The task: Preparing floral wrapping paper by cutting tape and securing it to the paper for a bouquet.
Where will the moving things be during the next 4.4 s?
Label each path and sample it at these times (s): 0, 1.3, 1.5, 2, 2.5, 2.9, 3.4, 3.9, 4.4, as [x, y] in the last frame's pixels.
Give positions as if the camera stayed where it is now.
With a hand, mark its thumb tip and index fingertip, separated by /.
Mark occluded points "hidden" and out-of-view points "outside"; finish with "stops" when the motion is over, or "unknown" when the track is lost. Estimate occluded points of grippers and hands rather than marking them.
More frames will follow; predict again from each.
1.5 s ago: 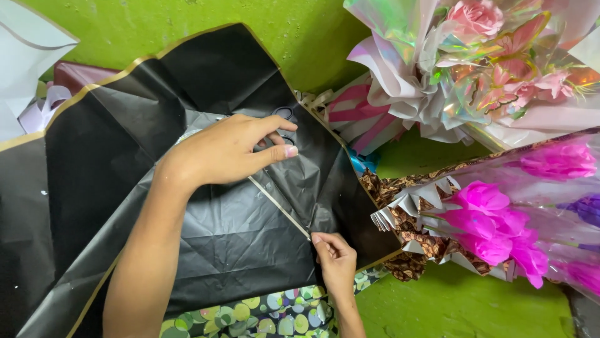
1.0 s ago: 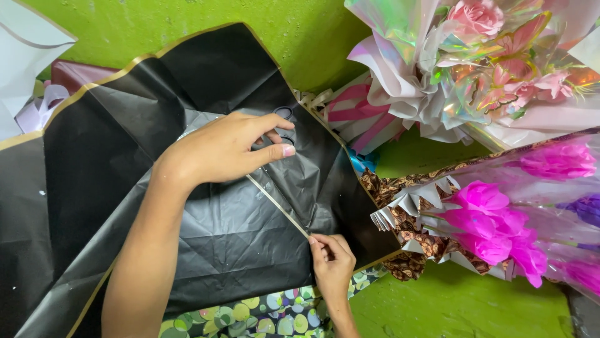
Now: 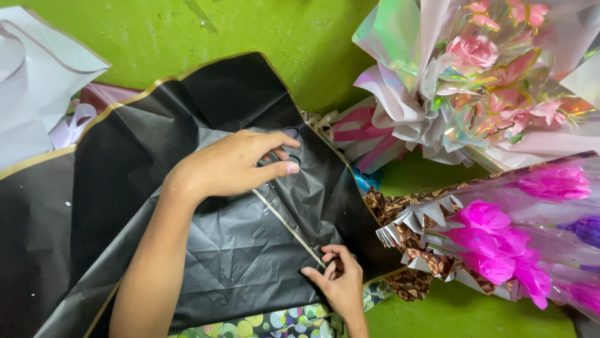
roll of white tape: hidden hidden hidden [188, 174] [188, 174] [188, 174] [188, 174] [188, 174] [232, 145]
black-handled scissors: [284, 148] [284, 148] [284, 148] [284, 148] [284, 148] [284, 148] [284, 148] [284, 148] [278, 137]
left hand: [295, 167]/[299, 148] [291, 163]/[297, 145] [290, 167]/[297, 148] [223, 164]/[236, 113] [22, 247]/outside [31, 225]/[14, 156] [47, 218]/[23, 154] [81, 218]/[52, 165] [9, 202]/[40, 239]
right hand: [305, 268]/[321, 254] [295, 178]/[285, 184] [288, 184]/[285, 180] [217, 205]/[220, 200] [140, 257]/[130, 241] [120, 252]/[114, 239] [129, 250]/[124, 234] [150, 208]/[158, 188] [224, 167]/[231, 157]

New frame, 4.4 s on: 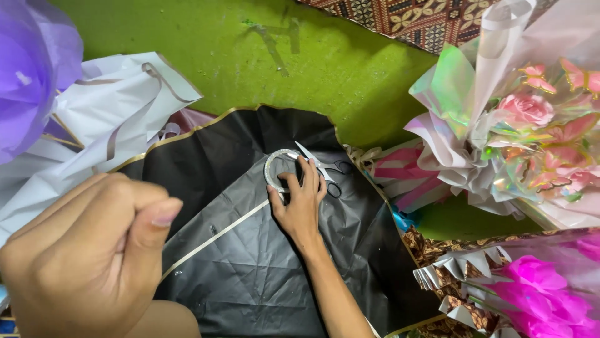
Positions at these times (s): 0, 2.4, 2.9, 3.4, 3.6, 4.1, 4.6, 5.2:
black wrapping paper with gold border: [253, 235] [241, 243] [291, 262] [288, 253] [288, 254] [289, 228] [277, 224] [288, 251]
roll of white tape: [284, 170] [301, 166] stops
left hand: [158, 197]/[157, 228] [161, 305]/[100, 312] [283, 298]/[265, 298] [258, 302]/[273, 295] [218, 273]/[191, 251] [267, 169]/[247, 137] [195, 110]/[188, 118] [236, 282]/[223, 249]
right hand: [271, 189]/[278, 180] [252, 259]/[257, 262] [253, 222]/[226, 229] [261, 206]/[239, 223] [267, 203]/[234, 212] [285, 209]/[253, 216] [295, 203]/[258, 208] [296, 191]/[238, 231]

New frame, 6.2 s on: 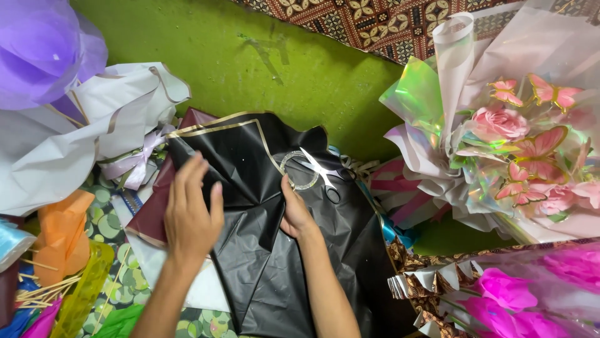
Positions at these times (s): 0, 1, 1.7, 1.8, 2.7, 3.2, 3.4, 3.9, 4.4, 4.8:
black wrapping paper with gold border: [272, 225] [265, 218] [248, 218] [247, 220] [257, 236] [250, 229] stops
left hand: [218, 183]/[206, 160] [190, 127]/[186, 119] [260, 277]/[245, 235] [254, 266]/[235, 229] [227, 208]/[195, 189] [268, 267]/[243, 235] [268, 270]/[241, 237] [246, 223]/[232, 192] [235, 192]/[214, 169] [228, 194]/[204, 172]
right hand: [284, 177]/[266, 179] [260, 205]/[255, 202] [268, 181]/[274, 160] [272, 180]/[281, 157] [240, 195]/[257, 167] [255, 185]/[257, 163] [243, 190]/[258, 163] [258, 183]/[260, 163] [245, 191]/[262, 163] [241, 192]/[262, 162]

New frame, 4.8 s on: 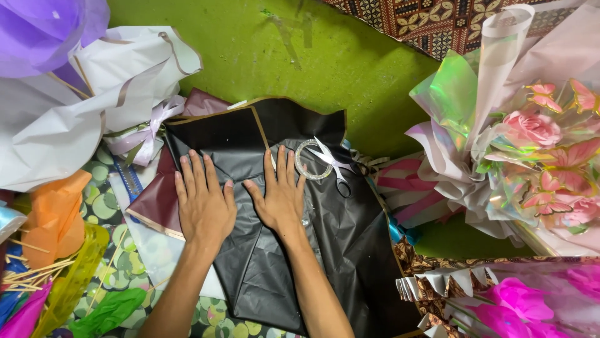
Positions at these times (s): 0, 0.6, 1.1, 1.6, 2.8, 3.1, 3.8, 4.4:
black wrapping paper with gold border: [264, 230] [264, 230] [264, 230] [264, 230] [264, 230] [264, 230] [267, 211] [273, 207]
black-handled scissors: [335, 163] [336, 163] [330, 149] stops
left hand: [231, 183]/[207, 157] [265, 273]/[261, 233] [267, 273]/[260, 233] [249, 235]/[240, 209] [261, 270]/[249, 225] [262, 312]/[255, 261] [258, 146]/[266, 150] [275, 147]/[273, 156]
right hand: [245, 182]/[268, 152] [311, 169]/[303, 156] [269, 170]/[282, 151] [248, 181]/[274, 151] [255, 175]/[282, 150] [264, 172]/[280, 150] [288, 173]/[292, 147] [305, 167]/[311, 162]

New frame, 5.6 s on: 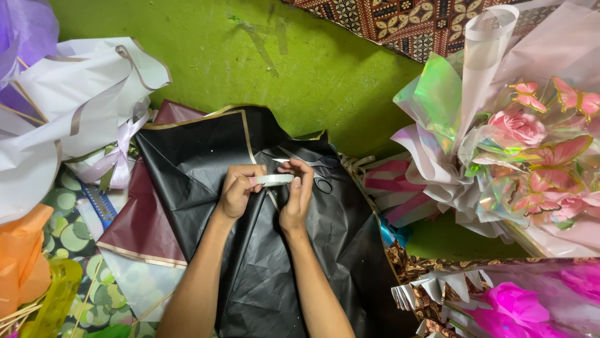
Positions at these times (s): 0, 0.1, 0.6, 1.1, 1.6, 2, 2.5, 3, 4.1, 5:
roll of white tape: [274, 179] [276, 184] [295, 177] [277, 187] [295, 187] [283, 191] [303, 192] [290, 190] [300, 186] [298, 183]
left hand: [260, 179]/[259, 193] [266, 184]/[264, 196] [278, 190]/[287, 193] [283, 193]/[279, 197] [282, 193]/[283, 204] [283, 192]/[281, 202] [285, 196]/[292, 203] [284, 190]/[289, 193] [291, 193]/[304, 195] [290, 187]/[303, 189]
right hand: [298, 177]/[289, 162] [303, 178]/[281, 172] [329, 174]/[311, 190] [293, 178]/[293, 194] [316, 178]/[311, 194] [287, 180]/[294, 199] [324, 177]/[319, 194] [304, 175]/[300, 198] [318, 170]/[307, 182] [313, 169]/[304, 182]

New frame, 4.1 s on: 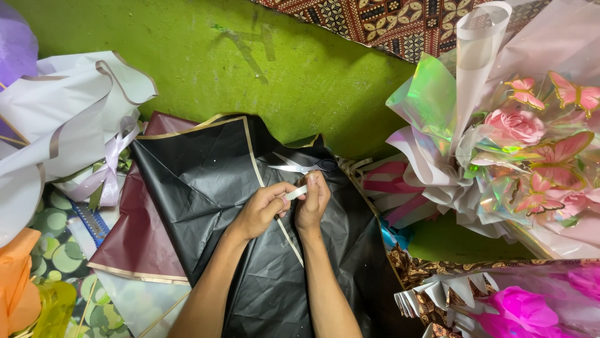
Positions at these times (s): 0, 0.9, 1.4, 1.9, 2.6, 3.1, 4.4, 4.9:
left hand: [287, 200]/[301, 201] [287, 194]/[300, 195] [282, 198]/[294, 200] [277, 198]/[292, 200] [277, 198]/[284, 205] [276, 199]/[284, 204] [274, 195]/[286, 203] [277, 176]/[287, 171]
right hand: [314, 175]/[304, 188] [309, 174]/[301, 188] [305, 175]/[300, 191] [303, 174]/[298, 190] [300, 176]/[299, 194] [299, 175]/[298, 194] [301, 174]/[301, 191] [299, 181]/[303, 191]

